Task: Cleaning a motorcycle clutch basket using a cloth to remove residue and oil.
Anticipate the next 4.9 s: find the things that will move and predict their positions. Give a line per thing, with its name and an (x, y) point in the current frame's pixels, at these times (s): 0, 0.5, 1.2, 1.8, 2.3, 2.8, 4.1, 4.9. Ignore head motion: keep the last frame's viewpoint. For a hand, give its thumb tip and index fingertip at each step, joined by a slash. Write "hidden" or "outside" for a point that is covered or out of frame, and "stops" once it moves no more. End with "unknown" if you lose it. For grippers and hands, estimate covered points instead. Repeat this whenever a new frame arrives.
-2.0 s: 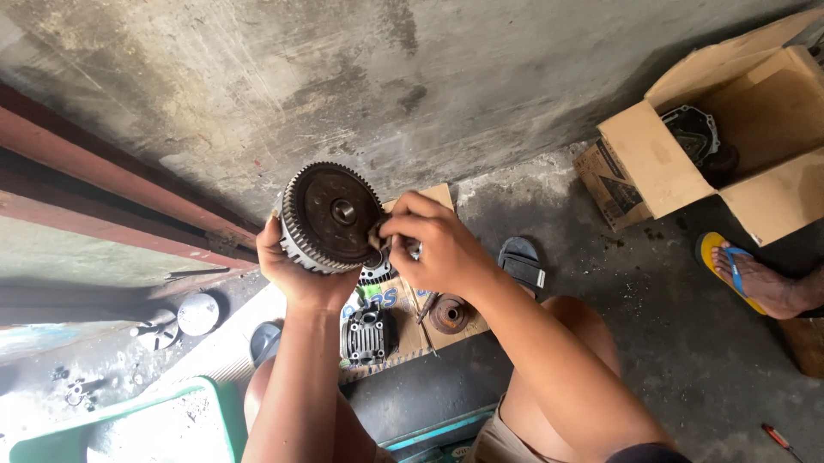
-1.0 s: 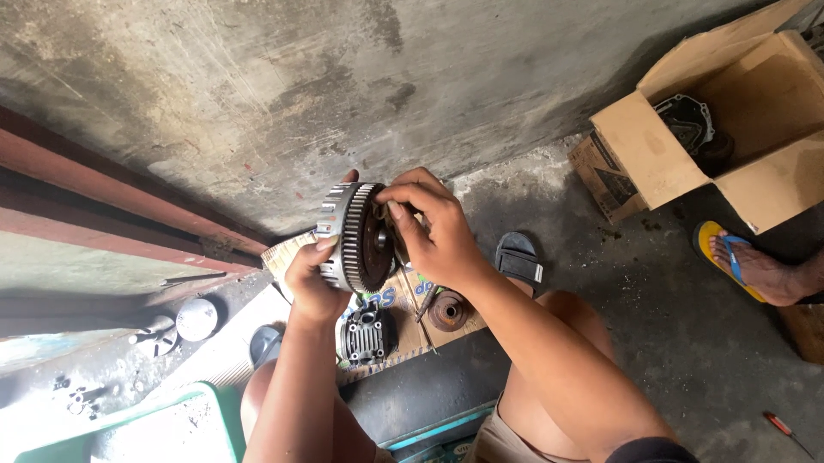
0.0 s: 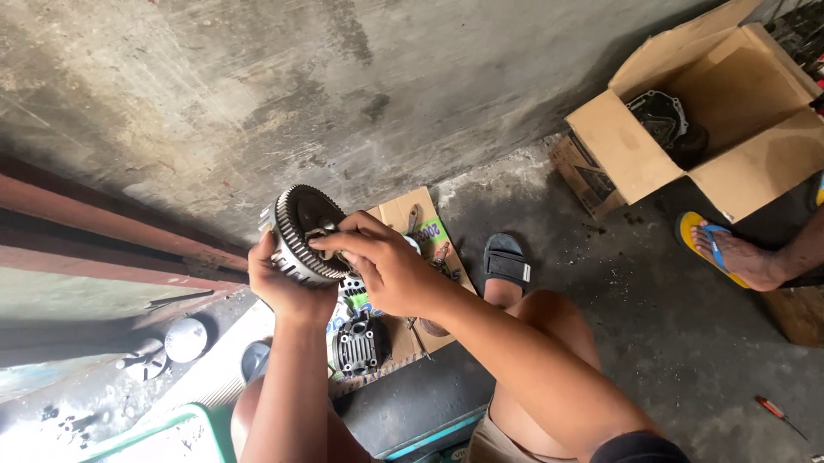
metal clutch basket with gear: (306, 234) (336, 243) (294, 235) (310, 232) (320, 241) (309, 237) (311, 245) (315, 239)
small dirty brown cloth: (324, 243) (341, 213) (354, 248) (347, 261) (323, 227) (318, 246) (349, 264) (322, 272)
left hand: (267, 240)/(300, 211) (289, 242)/(320, 216) (250, 247)/(273, 210) (272, 239)/(302, 211) (294, 248)/(313, 190) (269, 243)/(297, 221) (247, 269)/(295, 179) (273, 257)/(308, 209)
right hand: (356, 250)/(315, 247) (371, 218)/(324, 215) (380, 247)/(355, 258) (363, 259)/(328, 253) (346, 244)/(328, 230) (337, 259)/(318, 261) (362, 271)/(361, 279) (332, 289)/(323, 290)

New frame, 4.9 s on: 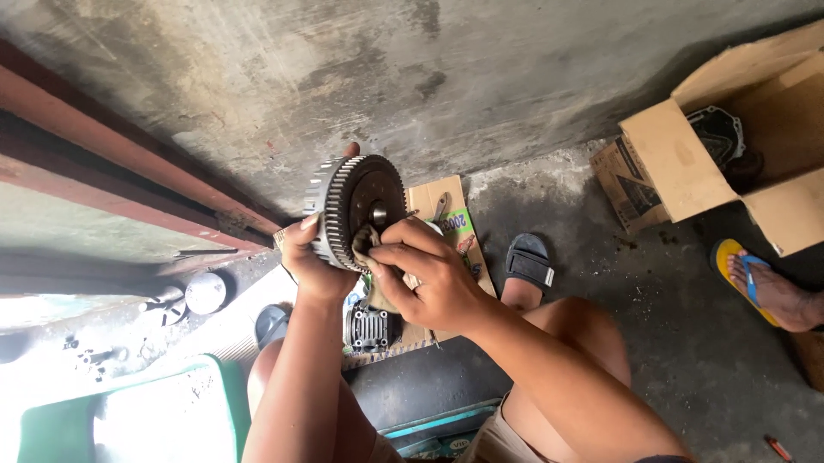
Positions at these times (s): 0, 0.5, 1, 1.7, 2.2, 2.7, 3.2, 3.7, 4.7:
metal clutch basket with gear: (357, 212) (381, 224) (344, 205) (337, 205) (363, 209) (350, 203) (371, 212) (336, 199) (342, 209)
small dirty brown cloth: (367, 246) (416, 176) (384, 235) (365, 224) (344, 233) (381, 200) (384, 185) (360, 224) (351, 224)
left hand: (315, 224)/(353, 181) (335, 210)/(388, 185) (275, 209)/(325, 166) (267, 215)/(321, 175) (295, 198)/(343, 181) (291, 214)/(340, 178) (335, 210)/(364, 192) (279, 203)/(316, 170) (290, 201)/(336, 187)
right hand: (376, 263)/(366, 263) (428, 185)/(422, 188) (397, 246)/(391, 249) (378, 242)/(367, 240) (366, 262)/(348, 245) (380, 223)/(384, 213) (391, 214)/(380, 195) (374, 248)/(372, 248) (362, 249)/(353, 236)

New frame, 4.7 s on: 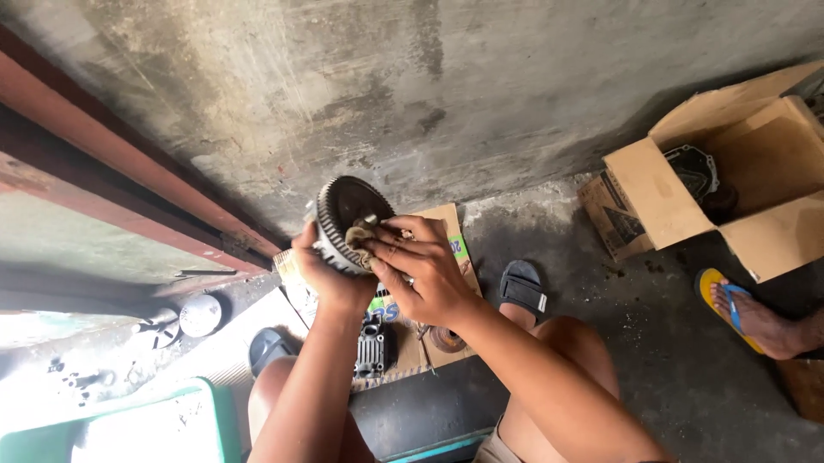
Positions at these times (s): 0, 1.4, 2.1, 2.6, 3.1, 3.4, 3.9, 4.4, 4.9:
metal clutch basket with gear: (352, 225) (382, 230) (386, 230) (361, 220) (399, 244) (354, 229) (372, 251) (340, 231) (368, 239)
small dirty brown cloth: (362, 238) (399, 207) (400, 209) (400, 224) (419, 206) (390, 224) (381, 225) (382, 244) (381, 230)
left hand: (303, 217)/(346, 205) (350, 214)/(382, 208) (353, 218)/(379, 205) (314, 220)/(352, 191) (366, 229)/(390, 216) (313, 224)/(344, 198) (345, 238)/(370, 231) (302, 229)/(330, 212) (342, 237)/(366, 227)
right hand: (372, 261)/(362, 249) (398, 231)/(380, 199) (402, 221)/(402, 215) (406, 237)/(406, 239) (422, 210)/(414, 208) (397, 232)/(395, 234) (390, 231)/(382, 231) (389, 249)/(387, 257) (388, 243)/(375, 228)

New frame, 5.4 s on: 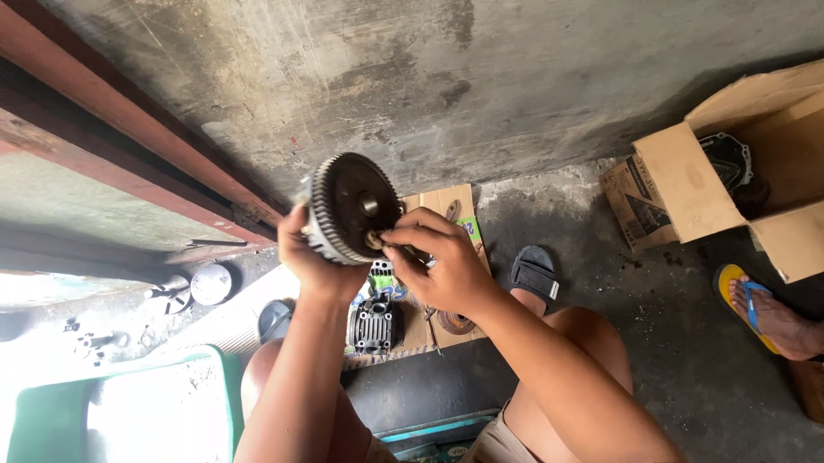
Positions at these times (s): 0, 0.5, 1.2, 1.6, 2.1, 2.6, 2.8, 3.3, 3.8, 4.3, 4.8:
metal clutch basket with gear: (352, 210) (369, 222) (377, 226) (378, 221) (351, 210) (398, 221) (370, 212) (367, 211) (397, 225) (348, 207) (369, 209)
small dirty brown cloth: (377, 240) (406, 205) (396, 218) (404, 199) (380, 239) (415, 188) (404, 191) (379, 243) (417, 188) (391, 229) (382, 239)
left hand: (293, 206)/(335, 176) (321, 207)/(359, 186) (339, 208)/(376, 200) (332, 211)/(370, 192) (314, 209)/(344, 183) (351, 208)/(387, 193) (317, 212)/(358, 181) (315, 210)/(355, 183) (354, 211)/(396, 190) (302, 214)/(332, 176) (321, 207)/(359, 178)
right hand: (389, 249)/(378, 241) (413, 209)/(407, 202) (402, 223)/(393, 218) (418, 197)/(408, 191) (392, 247)/(383, 243) (426, 186)/(417, 177) (419, 194)/(411, 187) (391, 251)/(378, 245) (428, 189)/(422, 184) (401, 232)/(396, 238) (395, 240)/(382, 240)

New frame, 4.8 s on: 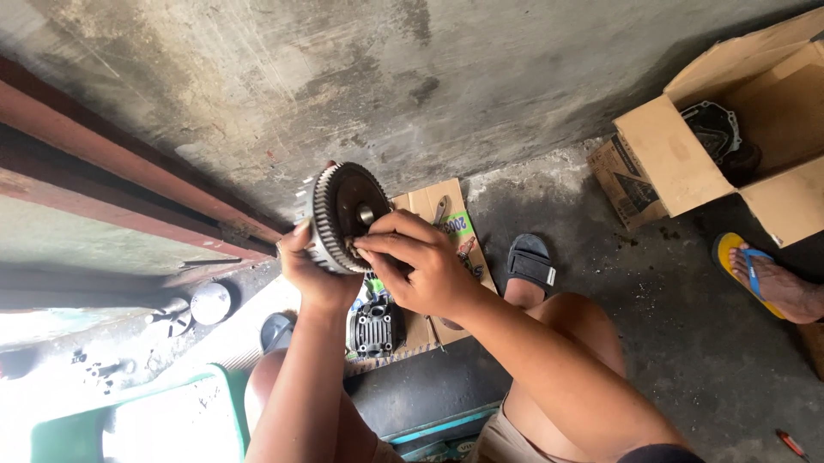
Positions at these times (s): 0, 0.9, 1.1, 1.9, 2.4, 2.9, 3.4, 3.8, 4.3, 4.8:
metal clutch basket with gear: (344, 217) (357, 230) (353, 228) (323, 217) (364, 232) (321, 218) (356, 222) (346, 223) (335, 215) (361, 225)
small dirty brown cloth: (354, 247) (381, 203) (372, 210) (353, 237) (377, 196) (376, 240) (366, 220) (379, 198) (359, 231) (371, 188)
left hand: (295, 220)/(331, 187) (337, 231)/(353, 183) (329, 219)/(354, 200) (286, 221)/(319, 193) (328, 224)/(356, 210) (276, 228)/(305, 187) (322, 217)/(352, 199) (292, 223)/(332, 194) (297, 206)/(331, 181) (332, 212)/(360, 201)
right hand: (367, 247)/(354, 248) (386, 207)/(379, 198) (383, 215)/(369, 207) (369, 238)/(353, 243) (392, 198)/(374, 194) (386, 239)/(373, 242) (386, 223)/(364, 223) (395, 195)/(382, 195) (379, 229)/(357, 226) (379, 200)/(373, 184)

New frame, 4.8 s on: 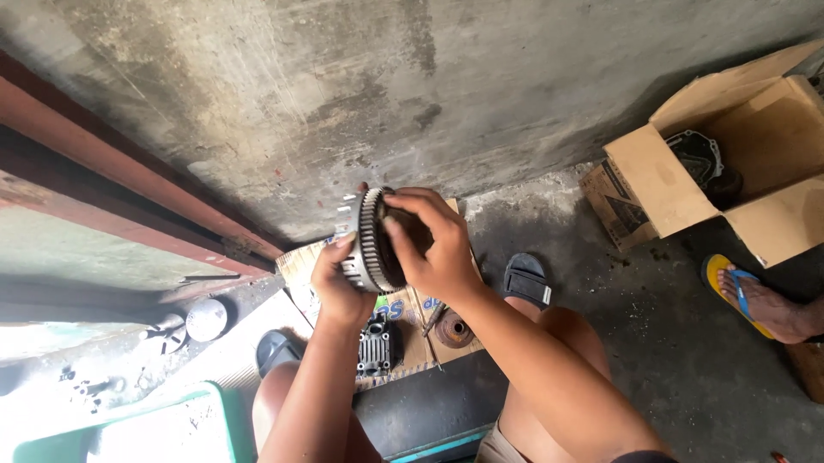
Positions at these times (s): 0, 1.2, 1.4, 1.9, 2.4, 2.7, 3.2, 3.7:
metal clutch basket with gear: (371, 240) (349, 233) (377, 243) (359, 233) (345, 228) (356, 230) (349, 228) (367, 234)
small dirty brown cloth: (382, 206) (362, 252) (393, 201) (367, 245) (377, 229) (361, 254) (390, 233) (380, 242)
left hand: (343, 228)/(370, 218) (311, 236)/(342, 208) (355, 242)/(370, 190) (327, 233)/(360, 210) (298, 226)/(335, 198) (316, 235)/(353, 208) (304, 234)/(335, 194) (356, 235)/(378, 222)
right hand: (390, 217)/(385, 202) (374, 256)/(361, 260) (405, 200)/(398, 202) (376, 246)/(367, 245) (381, 241)/(376, 236) (375, 249)/(362, 254) (397, 232)/(392, 235) (392, 230)/(377, 236)

